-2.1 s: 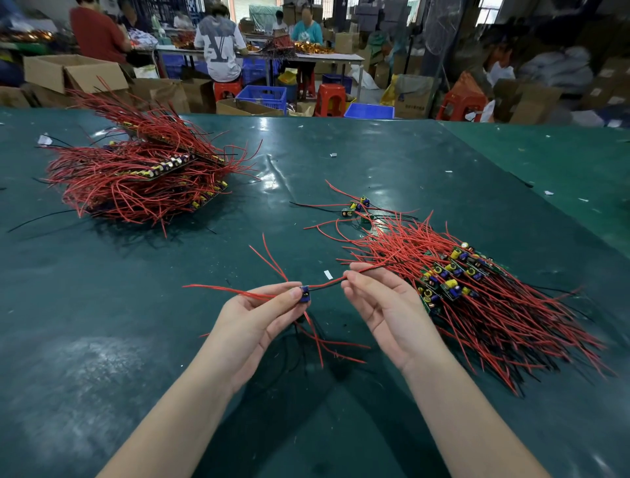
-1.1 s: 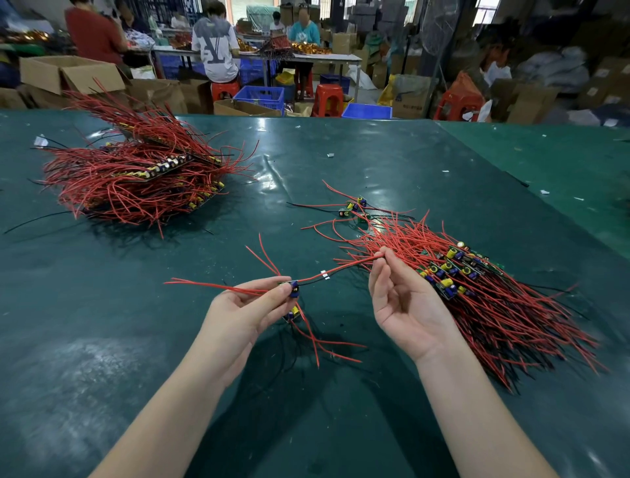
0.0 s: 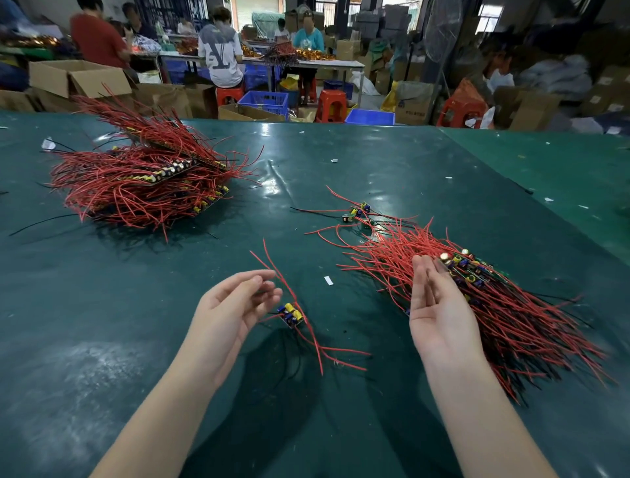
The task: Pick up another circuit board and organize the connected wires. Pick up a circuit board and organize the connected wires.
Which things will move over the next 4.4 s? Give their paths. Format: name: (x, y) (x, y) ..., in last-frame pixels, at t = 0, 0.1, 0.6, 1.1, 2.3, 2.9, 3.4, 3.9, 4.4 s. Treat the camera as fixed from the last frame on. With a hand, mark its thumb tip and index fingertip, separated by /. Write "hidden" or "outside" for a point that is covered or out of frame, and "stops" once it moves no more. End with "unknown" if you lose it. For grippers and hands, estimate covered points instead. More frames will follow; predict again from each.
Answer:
small circuit board with red and black wires: (294, 318) (294, 318) (302, 317) (313, 316) (320, 313) (338, 292) (341, 291) (316, 295) (314, 308)
small circuit board with red and black wires: (285, 311) (285, 311) (295, 310) (306, 306) (308, 310) (277, 287) (247, 299) stops
left hand: (257, 281)/(276, 277) (251, 285)/(269, 282) (284, 312)/(292, 308) (297, 315)/(304, 305) (309, 315)/(316, 309) (282, 291)/(284, 291) (252, 288)/(238, 262) (309, 309)/(317, 298) (310, 310)/(322, 310)
right hand: (422, 265)/(426, 258) (422, 265)/(424, 257) (343, 295)/(336, 288) (313, 332)/(304, 310) (316, 317)/(310, 311) (342, 295)/(336, 287) (339, 289)/(340, 285) (315, 303)/(320, 287) (316, 320)/(307, 300)

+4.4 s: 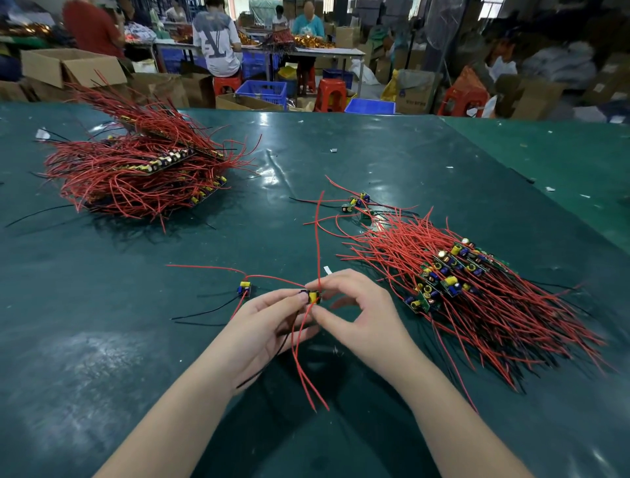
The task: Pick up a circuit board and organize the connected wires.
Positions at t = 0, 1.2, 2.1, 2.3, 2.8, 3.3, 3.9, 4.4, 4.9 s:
small circuit board with red and black wires: (311, 297) (310, 286) (306, 294) (305, 290) (296, 288) (285, 305) (288, 311) (282, 313) (272, 304)
left hand: (308, 298)/(319, 299) (305, 288)/(317, 285) (305, 292)/(317, 288) (304, 290)/(316, 284) (298, 288)/(304, 282) (308, 301)/(311, 301) (311, 303)/(317, 305) (304, 303)/(315, 305) (302, 293)/(306, 299)
right hand: (313, 309)/(304, 289) (331, 277)/(321, 271) (325, 290)/(333, 281) (331, 286)/(336, 279) (334, 284)/(333, 275) (325, 292)/(328, 288) (326, 290)/(331, 288) (332, 295)/(333, 290) (352, 271)/(343, 269)

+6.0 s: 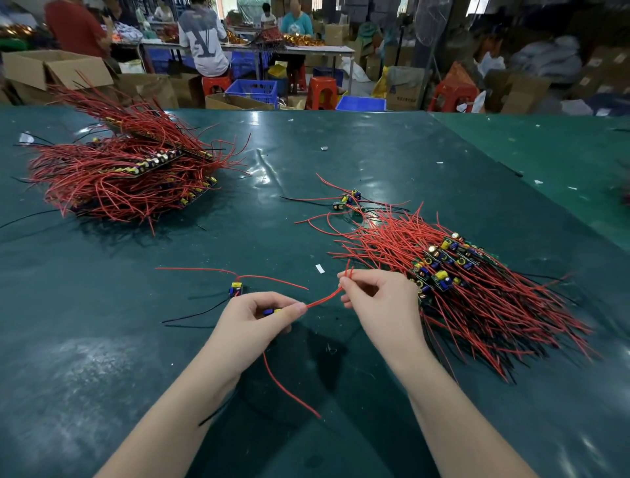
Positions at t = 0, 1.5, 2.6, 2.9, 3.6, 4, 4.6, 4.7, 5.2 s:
small circuit board with red and black wires: (273, 312) (260, 304) (258, 300) (275, 327) (294, 369) (301, 343) (303, 352) (303, 358) (310, 344)
left hand: (310, 307)/(307, 309) (285, 291)/(292, 295) (286, 293)/(289, 295) (297, 302)/(304, 308) (313, 330)/(323, 320) (296, 301)/(299, 293) (282, 287)/(288, 278) (285, 292)/(287, 275) (262, 276)/(272, 274)
right hand: (344, 279)/(339, 291) (350, 265)/(340, 267) (353, 257)/(337, 256) (352, 257)/(337, 258) (335, 270)/(323, 273) (298, 321)/(288, 320) (286, 331)/(280, 338) (285, 338)/(276, 343) (293, 327)/(291, 334)

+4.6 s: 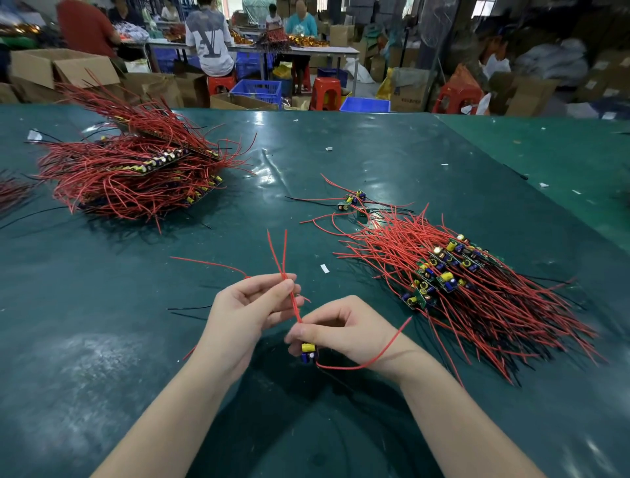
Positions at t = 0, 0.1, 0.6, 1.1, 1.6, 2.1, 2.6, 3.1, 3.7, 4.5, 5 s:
small circuit board with red and black wires: (308, 352) (309, 357) (315, 343) (327, 346) (339, 351) (316, 380) (315, 377) (322, 316) (315, 301) (315, 299) (323, 295)
left hand: (289, 286)/(294, 278) (291, 292)/(293, 274) (268, 275)/(278, 273) (266, 275)/(283, 266) (269, 276)/(276, 274) (281, 285)/(285, 280) (274, 280)/(280, 280) (285, 281)/(303, 287) (310, 313)/(319, 320) (307, 304)/(317, 324) (305, 303)/(312, 324)
right hand: (292, 330)/(286, 337) (291, 337)/(282, 342) (298, 326)/(297, 334) (305, 326)/(299, 336) (313, 332)/(309, 344) (289, 361)/(288, 380) (288, 356)/(282, 375) (311, 293)/(300, 302) (309, 306)/(303, 285) (319, 300)/(317, 289) (319, 299)/(318, 299)

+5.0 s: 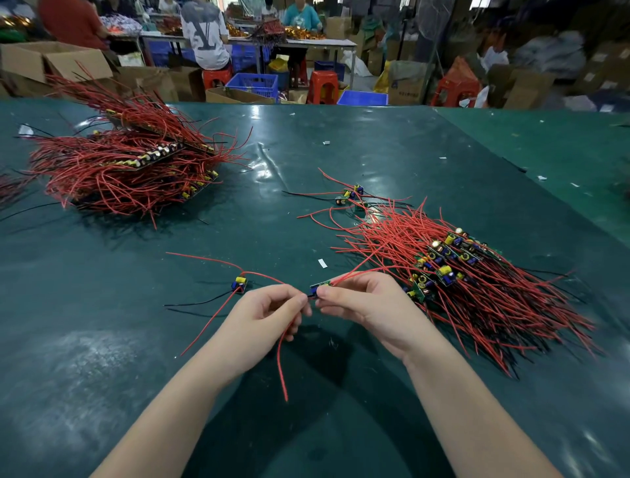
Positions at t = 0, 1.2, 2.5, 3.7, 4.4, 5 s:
left hand: (302, 297)/(309, 319) (306, 300)/(312, 315) (313, 314)/(325, 325) (307, 300)/(326, 317) (309, 302)/(326, 319) (303, 302)/(315, 315)

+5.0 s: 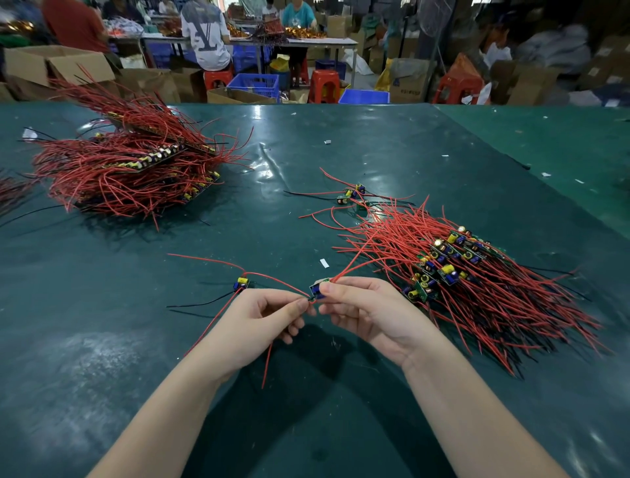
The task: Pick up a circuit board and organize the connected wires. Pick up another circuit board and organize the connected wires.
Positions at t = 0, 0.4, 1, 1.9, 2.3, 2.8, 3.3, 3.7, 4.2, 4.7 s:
small circuit board with red and black wires: (320, 288) (325, 281) (323, 282) (364, 248) (377, 245) (382, 245) (406, 228) (441, 216) (455, 249) (455, 245)
left hand: (304, 301)/(317, 315) (298, 291)/(309, 305) (297, 298)/(305, 306) (281, 279)/(289, 285) (287, 279)/(301, 286) (292, 272)/(298, 301) (278, 269)/(306, 289) (275, 272)/(297, 288) (240, 256)/(264, 268) (239, 271)/(243, 274)
right hand: (322, 288)/(313, 289) (329, 280)/(319, 282) (324, 288)/(317, 283) (365, 247)/(359, 246) (372, 240)/(371, 244) (378, 240)/(376, 249) (406, 228)/(406, 224) (428, 220)/(449, 181) (451, 250)/(450, 240) (440, 241)/(442, 224)

